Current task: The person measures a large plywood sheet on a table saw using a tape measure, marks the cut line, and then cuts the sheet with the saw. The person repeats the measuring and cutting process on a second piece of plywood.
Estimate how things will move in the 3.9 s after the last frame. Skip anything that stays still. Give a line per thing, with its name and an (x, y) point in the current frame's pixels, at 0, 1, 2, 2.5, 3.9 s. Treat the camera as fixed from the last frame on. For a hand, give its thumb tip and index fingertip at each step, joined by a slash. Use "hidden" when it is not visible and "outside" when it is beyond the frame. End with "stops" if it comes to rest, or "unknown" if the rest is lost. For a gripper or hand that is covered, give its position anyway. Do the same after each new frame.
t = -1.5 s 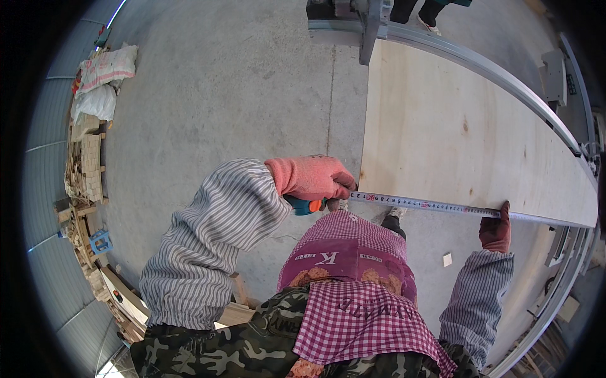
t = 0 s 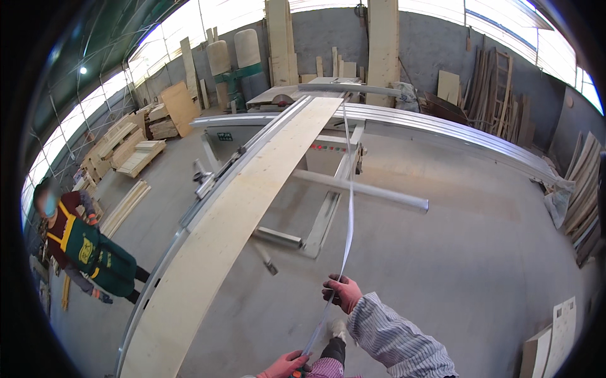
teal and orange tape measure: (300, 372) (434, 185) (394, 161) (380, 144) (346, 158)
long pale plywood sheet: (237, 213) (237, 213) (237, 213) (237, 213) (299, 130)
metal sliding saw carriage with fence: (317, 178) (317, 178) (317, 178) (317, 178) (335, 159)
left hand: (307, 354)/(310, 357) (429, 191)/(430, 198) (385, 152)/(386, 157) (369, 138)/(371, 143) (331, 155)/(327, 161)
right hand: (329, 280)/(330, 275) (441, 123)/(439, 126) (408, 129)/(409, 129) (363, 120)/(361, 126) (326, 127)/(314, 120)

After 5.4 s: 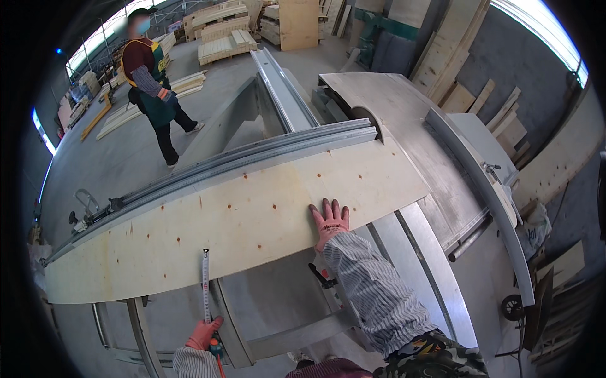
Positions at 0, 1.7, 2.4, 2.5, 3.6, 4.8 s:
teal and orange tape measure: (216, 346) (237, 341) (269, 345) (279, 349) hidden hidden
long pale plywood sheet: (241, 219) (227, 207) (189, 240) (184, 245) outside (106, 349)
metal sliding saw carriage with fence: (322, 260) (316, 233) (318, 233) (317, 233) outside (281, 368)
left hand: (221, 319)/(215, 326) (236, 313)/(231, 321) (264, 321)/(265, 331) (275, 328)/(275, 338) unknown
right hand: (323, 244)/(314, 203) (324, 226)/(313, 186) (332, 200)/(330, 181) (341, 212)/(339, 186) outside unknown

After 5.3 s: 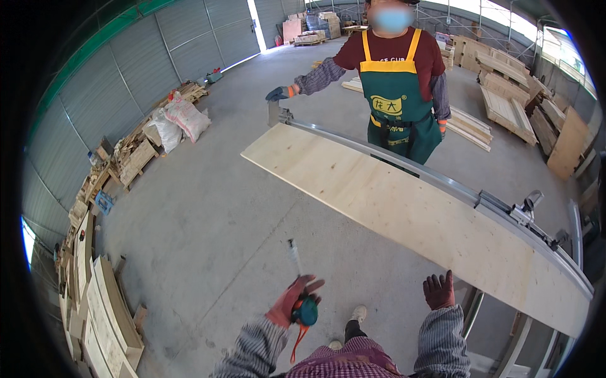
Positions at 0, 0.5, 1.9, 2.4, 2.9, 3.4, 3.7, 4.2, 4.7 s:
teal and orange tape measure: (305, 311) (337, 232) hidden hidden hidden (381, 331) (399, 348) outside outside
long pale plywood sheet: (440, 225) (483, 257) (453, 287) (465, 295) (491, 311) hidden hidden hidden hidden
left hand: (304, 280)/(310, 280) (346, 210)/(342, 222) (258, 198)/(253, 206) (283, 202)/(277, 213) (294, 217)/(290, 228) (393, 325)/(384, 332) (398, 343)/(388, 349) outside unknown
right hand: (450, 275)/(438, 273) (445, 271)/(441, 268) (385, 297)/(386, 296) (425, 321)/(421, 318) (425, 322)/(411, 320) (412, 338)/(412, 328) (498, 367)/(489, 364) outside unknown

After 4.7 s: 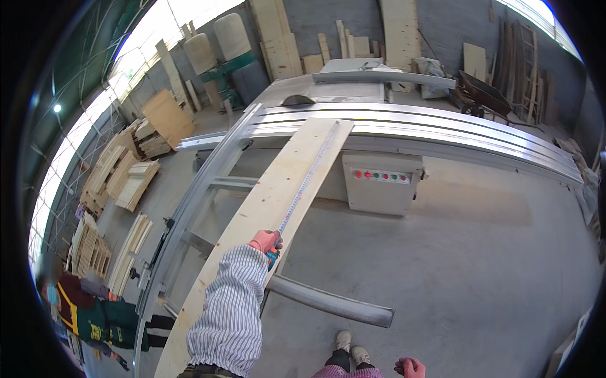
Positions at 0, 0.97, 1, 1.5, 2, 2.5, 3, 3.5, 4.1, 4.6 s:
teal and orange tape measure: (272, 255) (255, 258) (256, 260) (257, 269) (268, 258) (225, 301) (192, 370) (196, 367) outside outside
left hand: (278, 232)/(280, 240) (260, 233)/(263, 241) (261, 236)/(263, 243) (264, 247)/(266, 254) (272, 235)/(275, 242) (230, 277)/(234, 284) (196, 346)/(199, 353) (198, 345)/(203, 351) outside outside
right hand: (406, 361)/(399, 359) (364, 317)/(360, 315) (355, 316)/(351, 314) (244, 315)/(242, 305) (247, 306)/(248, 289) (250, 298)/(250, 280) (250, 296)/(251, 279) (245, 337)/(246, 320) (301, 356)/(291, 350) (319, 243)/(335, 234)

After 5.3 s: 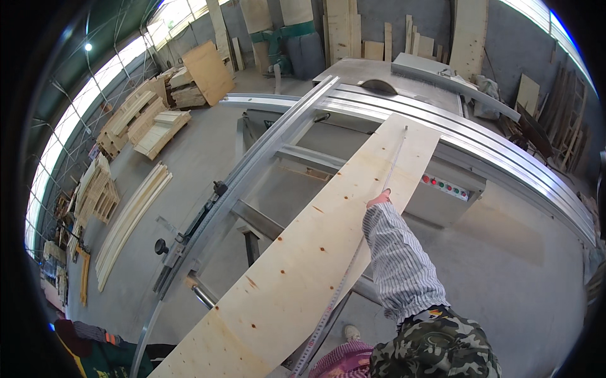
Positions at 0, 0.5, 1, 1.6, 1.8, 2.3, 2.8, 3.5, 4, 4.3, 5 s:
teal and orange tape measure: (295, 374) (286, 362) outside outside outside hidden hidden hidden hidden hidden hidden
left hand: outside (278, 371)/outside (264, 376)/outside outside outside outside unknown
right hand: (371, 198)/(386, 190) (372, 189)/(383, 191) (363, 212)/(368, 209) (292, 338)/(292, 328) (251, 367)/(252, 358) outside outside outside unknown

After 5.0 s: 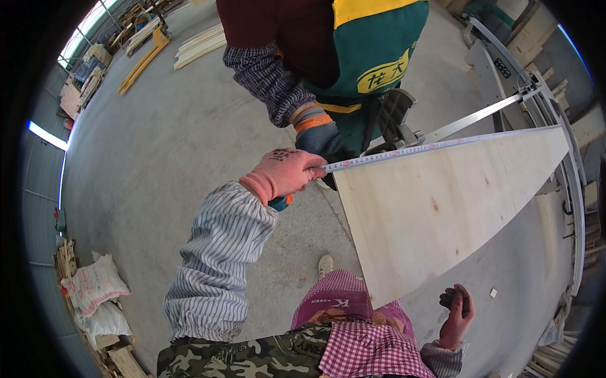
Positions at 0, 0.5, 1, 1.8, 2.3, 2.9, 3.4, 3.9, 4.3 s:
teal and orange tape measure: (280, 201) (281, 201) (283, 203) (284, 203) (272, 202) (271, 215) (277, 221) stops
left hand: (319, 173)/(322, 172) (319, 173)/(321, 170) (318, 175)/(323, 172) (322, 174)/(323, 173) (311, 179)/(310, 179) (314, 190)/(311, 190) (322, 192)/(323, 190) stops
right hand: (460, 293)/(456, 286) (456, 295)/(452, 287) (450, 295)/(446, 287) (445, 294)/(440, 288) (424, 290)/(422, 281) (420, 284)/(416, 277) (434, 290)/(428, 284) stops

